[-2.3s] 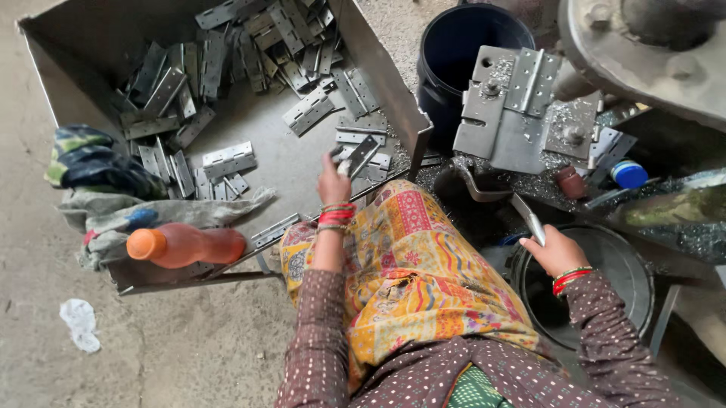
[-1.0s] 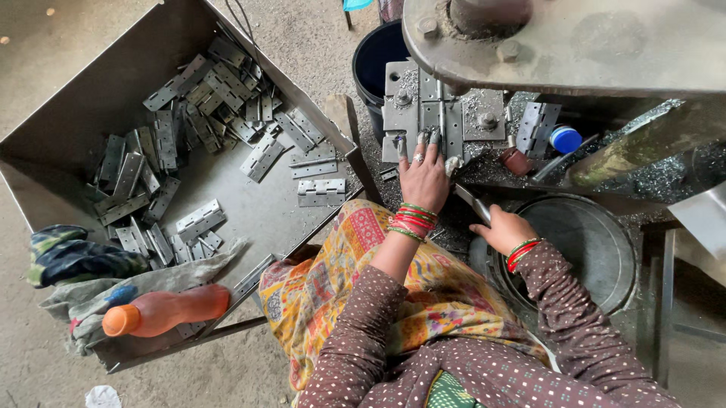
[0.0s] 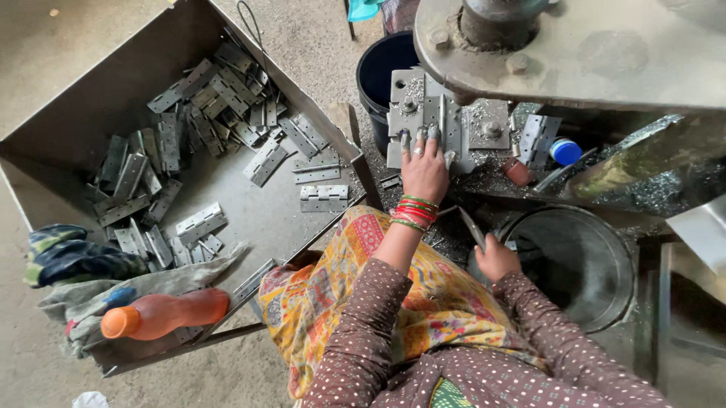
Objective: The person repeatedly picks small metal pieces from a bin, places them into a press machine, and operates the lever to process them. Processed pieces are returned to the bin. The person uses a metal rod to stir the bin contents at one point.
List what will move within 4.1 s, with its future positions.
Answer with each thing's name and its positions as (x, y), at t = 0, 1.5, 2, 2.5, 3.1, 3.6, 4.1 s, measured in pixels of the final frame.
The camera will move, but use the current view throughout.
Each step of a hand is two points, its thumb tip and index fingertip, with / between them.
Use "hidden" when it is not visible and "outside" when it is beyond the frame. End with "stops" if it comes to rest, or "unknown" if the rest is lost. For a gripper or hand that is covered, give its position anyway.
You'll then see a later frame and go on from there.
metal press lever: (471, 224) (470, 216) (467, 205) (465, 208) (471, 209) (472, 210) (468, 220)
steel hinge: (441, 122) (440, 103) (457, 159) (411, 130) (444, 130) stops
left hand: (439, 159)/(435, 147) (432, 138)/(431, 132) (443, 181)/(442, 166) (421, 149)/(414, 123) (446, 162)/(438, 148) (442, 160)/(437, 147) (439, 163)/(434, 154)
right hand: (473, 246)/(486, 242) (473, 240)/(490, 232) (471, 230)/(489, 222) (468, 231)/(486, 223) (474, 234)/(492, 230) (476, 234)/(492, 228) (466, 239)/(479, 230)

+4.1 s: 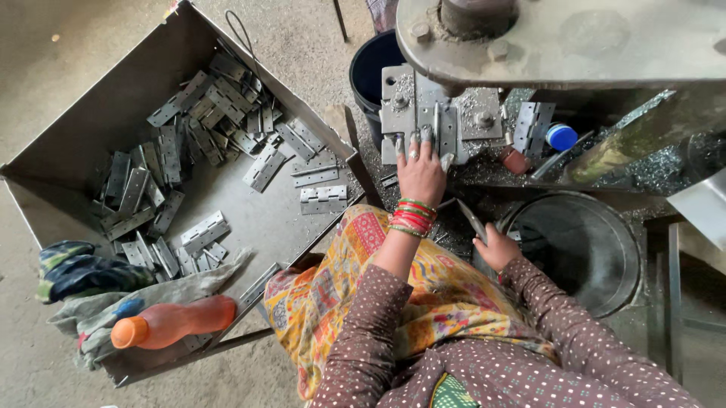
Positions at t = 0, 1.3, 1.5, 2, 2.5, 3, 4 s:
metal press lever: (471, 219) (469, 219) (471, 206) (479, 215) (491, 199) (496, 200) (468, 199)
steel hinge: (437, 128) (434, 108) (433, 103) (428, 82) stops
steel hinge: (323, 199) (323, 199) (323, 199) (323, 199) (329, 194) (337, 190) (435, 123)
left hand: (436, 164)/(430, 154) (432, 151)/(428, 141) (428, 141)/(426, 134) (433, 151)/(432, 135) (314, 190)/(299, 181) (324, 193)/(322, 180) (435, 162)/(429, 147)
right hand: (470, 239)/(483, 228) (472, 240)/(485, 233) (475, 234)/(494, 229) (480, 237)/(495, 228) (492, 223)/(510, 222) (497, 224)/(513, 223) (471, 222)/(491, 216)

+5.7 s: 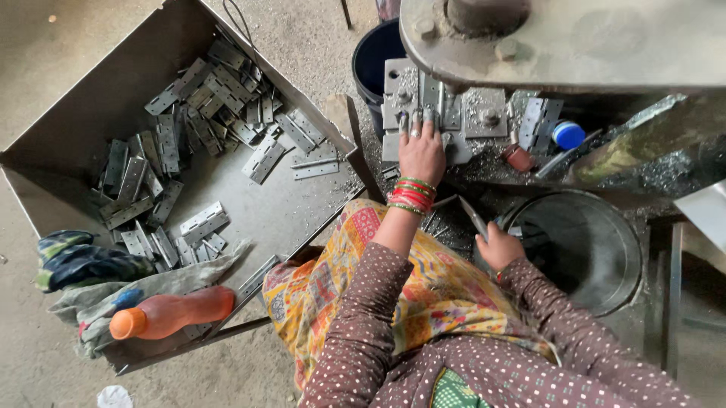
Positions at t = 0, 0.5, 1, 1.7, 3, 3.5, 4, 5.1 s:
steel hinge: (440, 105) (436, 97) (438, 113) (415, 143) (436, 128) (441, 125) (439, 124) (439, 104)
left hand: (436, 139)/(433, 134) (430, 122)/(428, 119) (437, 156)/(431, 147) (398, 153)/(395, 140) (455, 162)/(437, 145) (447, 159)/(435, 145) (438, 163)/(432, 149) (441, 145)/(436, 133)
right hand: (475, 240)/(488, 236) (474, 236)/(487, 227) (473, 228)/(492, 223) (469, 227)/(488, 221) (475, 229)/(496, 224) (476, 228)/(497, 224) (473, 235)/(488, 225) (474, 236)/(488, 231)

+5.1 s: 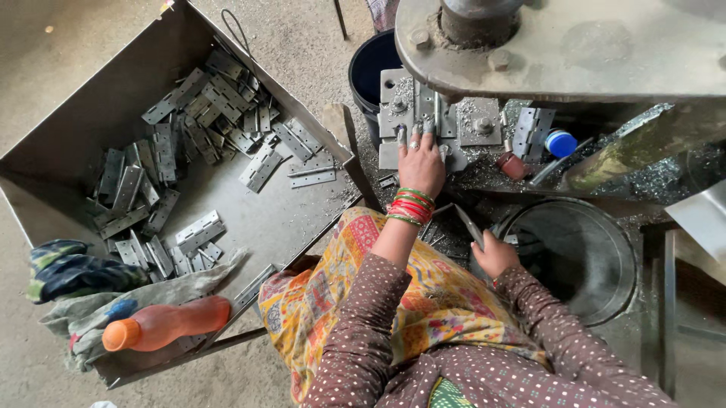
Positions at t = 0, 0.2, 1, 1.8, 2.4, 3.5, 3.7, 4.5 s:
metal press lever: (470, 224) (469, 222) (486, 220) (504, 207) (499, 205) (473, 205) (474, 206) (472, 217)
steel hinge: (436, 113) (436, 114) (432, 94) stops
steel hinge: (312, 171) (312, 171) (312, 171) (300, 216) (303, 226) (442, 150) (441, 151) (440, 135)
left hand: (437, 154)/(433, 142) (435, 158)/(431, 147) (392, 173)/(383, 157) (309, 220)/(307, 217) (289, 203)/(284, 199) (433, 193)/(421, 170) (447, 191)/(419, 170) (443, 174)/(437, 159)
right hand: (472, 244)/(485, 239) (471, 244)/(485, 234) (487, 242)/(499, 232) (506, 231)/(521, 231) (500, 229)/(517, 228) (475, 230)/(495, 224) (474, 231)/(495, 224) (475, 239)/(492, 236)

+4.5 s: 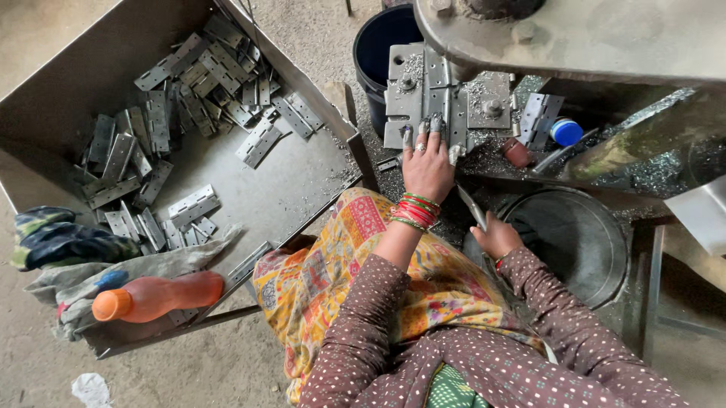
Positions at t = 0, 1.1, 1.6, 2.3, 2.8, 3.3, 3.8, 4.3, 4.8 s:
steel hinge: (447, 117) (441, 99) (445, 90) (442, 81) (442, 81) (442, 81) (440, 86) (461, 155) (420, 123)
left hand: (446, 159)/(440, 143) (440, 141)/(434, 130) (441, 133)/(438, 127) (436, 118)/(435, 115) (434, 230)/(429, 206) (433, 217)/(440, 188) (434, 121)/(429, 112) (450, 171)/(450, 164) (432, 141)/(428, 115)

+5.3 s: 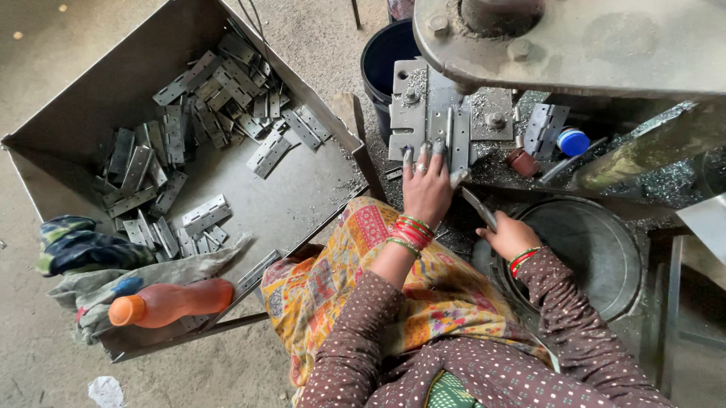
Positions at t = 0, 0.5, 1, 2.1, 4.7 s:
steel hinge: (449, 136) (447, 126) (446, 113) (448, 96) hidden
left hand: (446, 174)/(441, 156) (445, 166)/(439, 156) (444, 147)/(440, 138) (443, 140)/(441, 134) (302, 210)/(303, 203)

